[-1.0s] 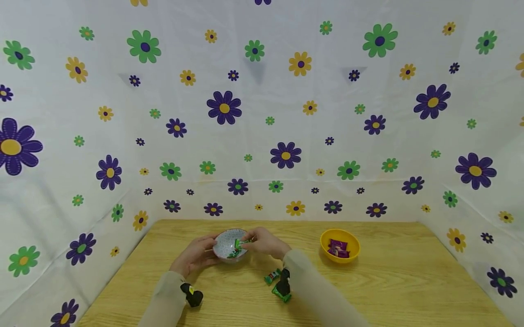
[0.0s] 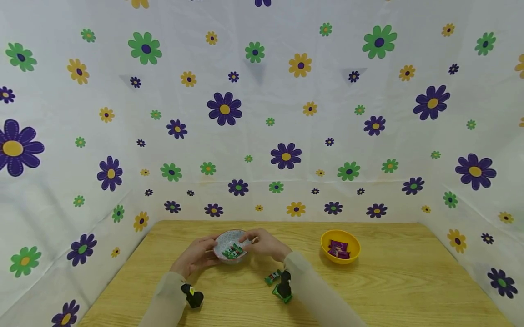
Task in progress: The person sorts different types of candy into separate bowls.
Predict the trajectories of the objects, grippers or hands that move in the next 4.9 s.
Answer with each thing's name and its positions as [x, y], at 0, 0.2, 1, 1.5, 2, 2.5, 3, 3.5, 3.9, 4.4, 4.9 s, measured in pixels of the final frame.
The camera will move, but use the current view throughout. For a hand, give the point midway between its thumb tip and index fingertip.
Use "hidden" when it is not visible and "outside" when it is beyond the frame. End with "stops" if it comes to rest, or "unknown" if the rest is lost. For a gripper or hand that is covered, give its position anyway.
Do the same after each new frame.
green wrapped candy: [273, 277] [273, 277] [273, 277] [273, 277] [273, 277] [273, 277] [272, 276] [271, 277] [272, 278] [269, 268] [261, 262]
right hand: [235, 241] [238, 240] [252, 254] [261, 262] [263, 265] [262, 266] [265, 268] [265, 267] [265, 266] [262, 258] [254, 254]

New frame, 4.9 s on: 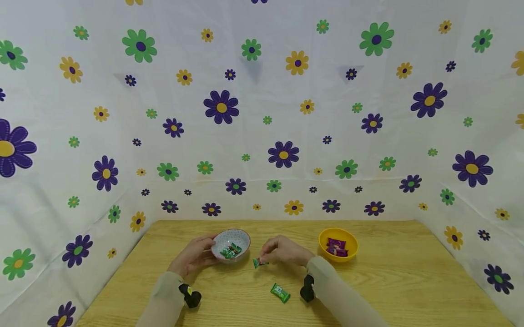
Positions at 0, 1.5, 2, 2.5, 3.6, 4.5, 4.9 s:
green wrapped candy: [259, 262] [234, 245] [234, 247] [235, 247] hidden hidden hidden
right hand: [252, 253] [231, 238] [231, 237] [235, 236] [256, 263] [267, 279] [268, 279]

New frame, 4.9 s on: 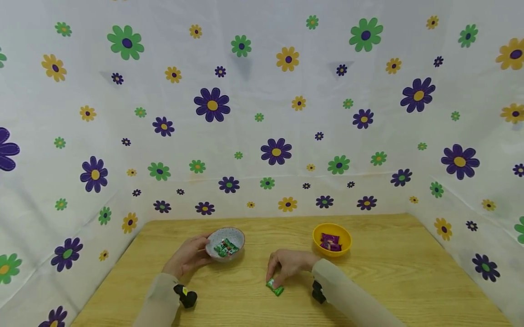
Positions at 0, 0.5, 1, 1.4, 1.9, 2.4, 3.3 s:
green wrapped candy: [275, 287] [276, 287] [275, 286] [271, 282] [260, 264] [248, 249] [228, 244]
right hand: [263, 276] [263, 274] [264, 273] [260, 268] [252, 254] [243, 239] [226, 232]

